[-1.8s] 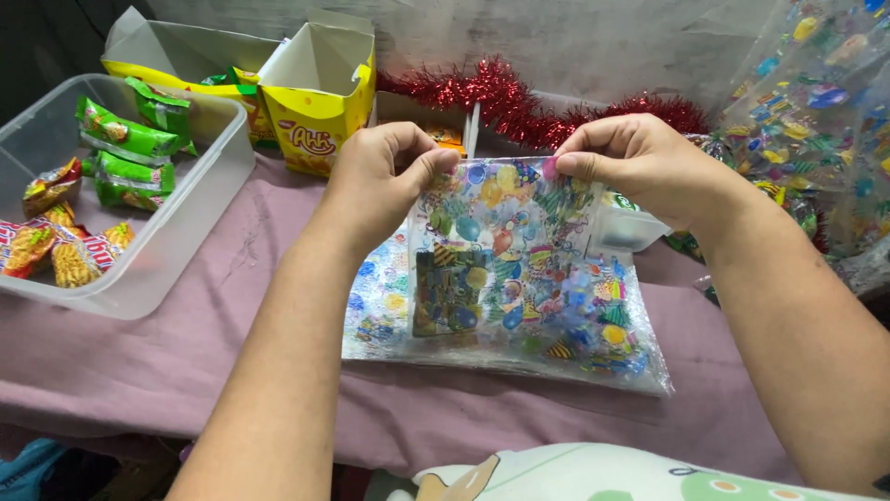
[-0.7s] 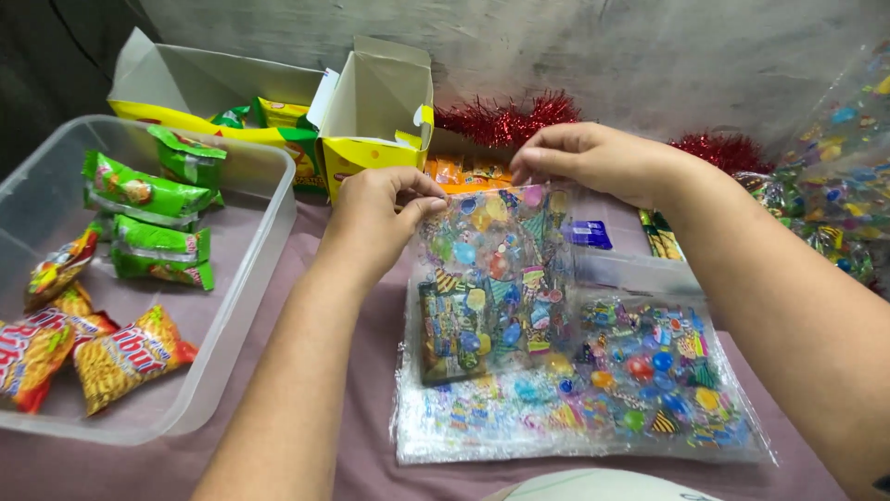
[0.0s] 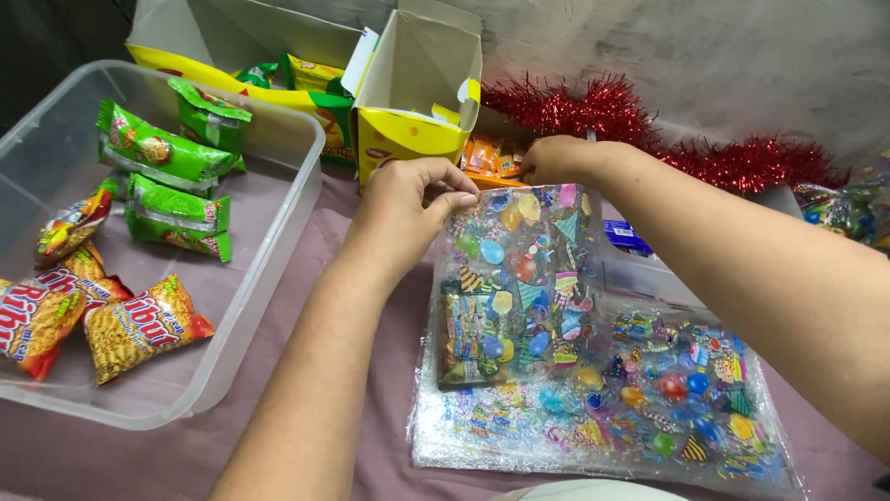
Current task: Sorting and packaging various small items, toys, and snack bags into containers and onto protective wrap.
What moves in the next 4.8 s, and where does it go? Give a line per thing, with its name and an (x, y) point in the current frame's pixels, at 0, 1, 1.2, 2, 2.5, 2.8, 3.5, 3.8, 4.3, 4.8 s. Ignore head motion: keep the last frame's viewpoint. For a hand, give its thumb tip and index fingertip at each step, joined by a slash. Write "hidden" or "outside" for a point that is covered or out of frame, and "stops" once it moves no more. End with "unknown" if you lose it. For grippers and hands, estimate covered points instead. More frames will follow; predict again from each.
clear balloon-print gift bag: (512, 285) (532, 315) (529, 322) (536, 327) (524, 319) (520, 316) (527, 301) (526, 295) stops
small orange snack packet: (512, 164) (549, 257) (536, 355) (525, 382) (526, 375) (524, 371) (529, 354) (534, 348) stops
left hand: (470, 196)/(479, 189) (501, 214)/(507, 211) (495, 220)/(502, 216) (487, 225)/(495, 218) (481, 218)/(486, 212) (490, 217)/(494, 208) (487, 76)/(494, 88) (448, 118)/(433, 124) (460, 122)/(440, 114) (451, 79)/(444, 51)
right hand: (522, 181)/(528, 183) (556, 215)/(525, 188) (553, 200)/(504, 177) (567, 275)/(570, 268) (567, 243)/(563, 231) (561, 233)/(561, 230) (551, 234)/(544, 229) (547, 229)/(541, 225) (547, 211)/(540, 220) (553, 226)/(545, 222)

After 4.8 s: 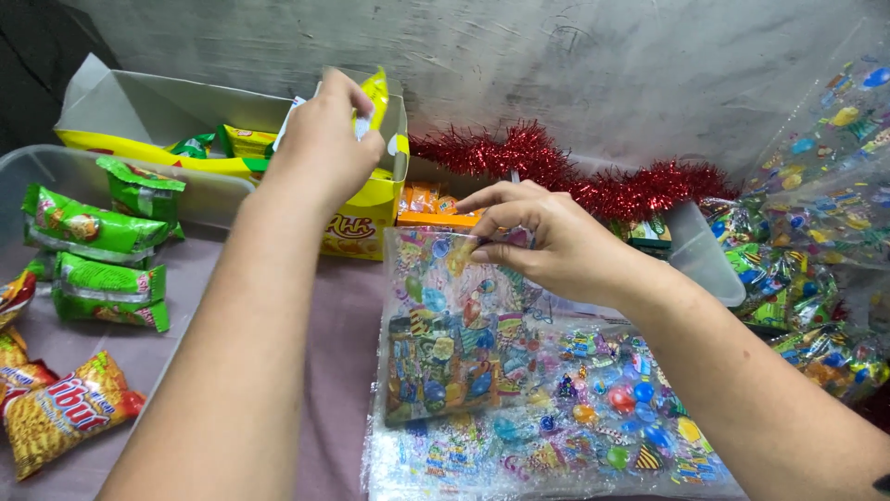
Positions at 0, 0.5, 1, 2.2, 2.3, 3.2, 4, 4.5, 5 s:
clear balloon-print gift bag: (456, 324) (457, 342) (458, 349) (454, 380) (439, 376) (265, 330) (249, 291) (257, 305) (385, 339)
small orange snack packet: (470, 373) (475, 390) (480, 399) hidden hidden hidden hidden hidden hidden
slim yellow snack packet: (370, 106) (418, 179) (445, 242) (432, 420) (414, 418) (253, 338) (236, 288) (246, 311) (355, 363)
yellow and green Siip snack packet: hidden hidden hidden hidden hidden hidden hidden (166, 89) (346, 144)
left hand: (370, 138)/(362, 114) (460, 162)/(408, 166) (491, 225)/(417, 234) (444, 293)/(416, 265) (429, 302)/(396, 266) (217, 159)/(221, 154) (233, 126)/(200, 173) (159, 57)/(146, 50) (314, 115)/(259, 24)
right hand: (473, 259)/(466, 256) (476, 276)/(466, 266) (476, 288)/(465, 271) (488, 288)/(492, 283) (480, 295)/(467, 276) (314, 265)/(308, 257) (300, 242)/(293, 234) (313, 252)/(305, 245) (438, 283)/(428, 275)

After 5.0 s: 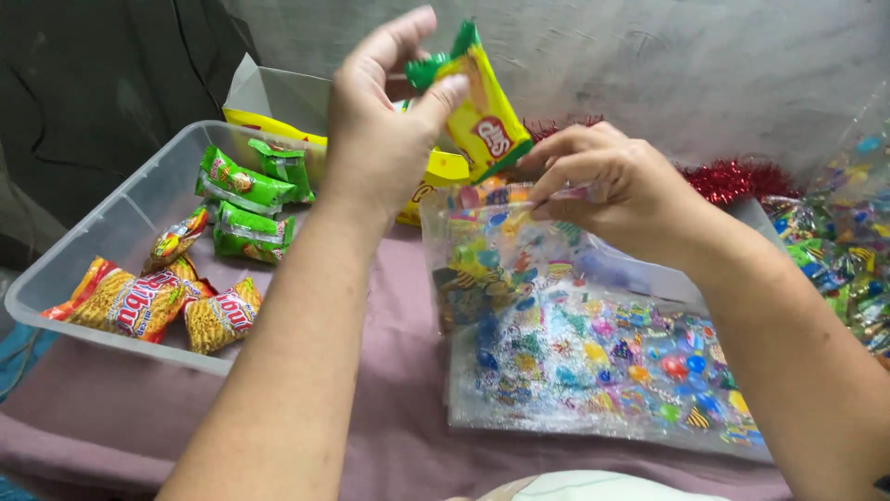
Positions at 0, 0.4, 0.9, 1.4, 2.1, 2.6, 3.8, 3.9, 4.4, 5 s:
clear balloon-print gift bag: (489, 259) (501, 265) (502, 269) (502, 258) (496, 262) (515, 268) (511, 271) (511, 271) (516, 290) (510, 277)
slim yellow snack packet: (466, 276) (467, 270) (468, 276) (475, 281) (469, 284) (476, 281) (480, 295) (479, 292) (472, 308) (468, 300)
yellow and green Siip snack packet: (480, 104) (524, 141) (517, 230) (526, 261) (529, 269) (540, 291) (541, 303) (543, 303) hidden hidden
green snack packet: (245, 184) (245, 184) (245, 184) (245, 184) (273, 168) (397, 73) (527, 270) (529, 266) (533, 298) (524, 288)
orange and red Ribut snack packet: (222, 316) (222, 316) (222, 316) (222, 316) (222, 316) (222, 316) (222, 316) (222, 316) (242, 300) (265, 280)
left hand: (463, 81)/(435, 18) (497, 138)/(483, 111) (513, 214)/(512, 193) (430, 104)/(420, 150) (290, 192)/(265, 165) (413, 63)/(378, 41) (495, 215)/(474, 205) (488, 210)/(467, 208) (359, 174)/(351, 182) (287, 299)/(246, 266)
right hand: (534, 217)/(529, 209) (542, 235)/(535, 211) (539, 224)/(539, 216) (542, 229)/(539, 221) (548, 238)/(517, 228) (547, 229)/(533, 224) (555, 235)/(531, 195) (551, 239)/(537, 209) (567, 230)/(547, 250) (552, 276)/(535, 267)

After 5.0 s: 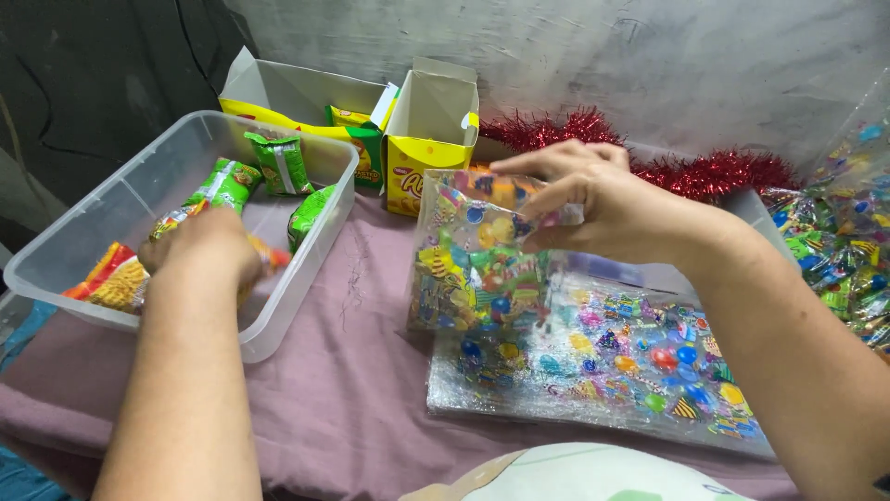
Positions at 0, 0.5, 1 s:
orange and red Ribut snack packet: (253, 259) (454, 112) (512, 182)
left hand: (273, 277)/(236, 246) (493, 118)/(448, 91) (529, 177)/(481, 183)

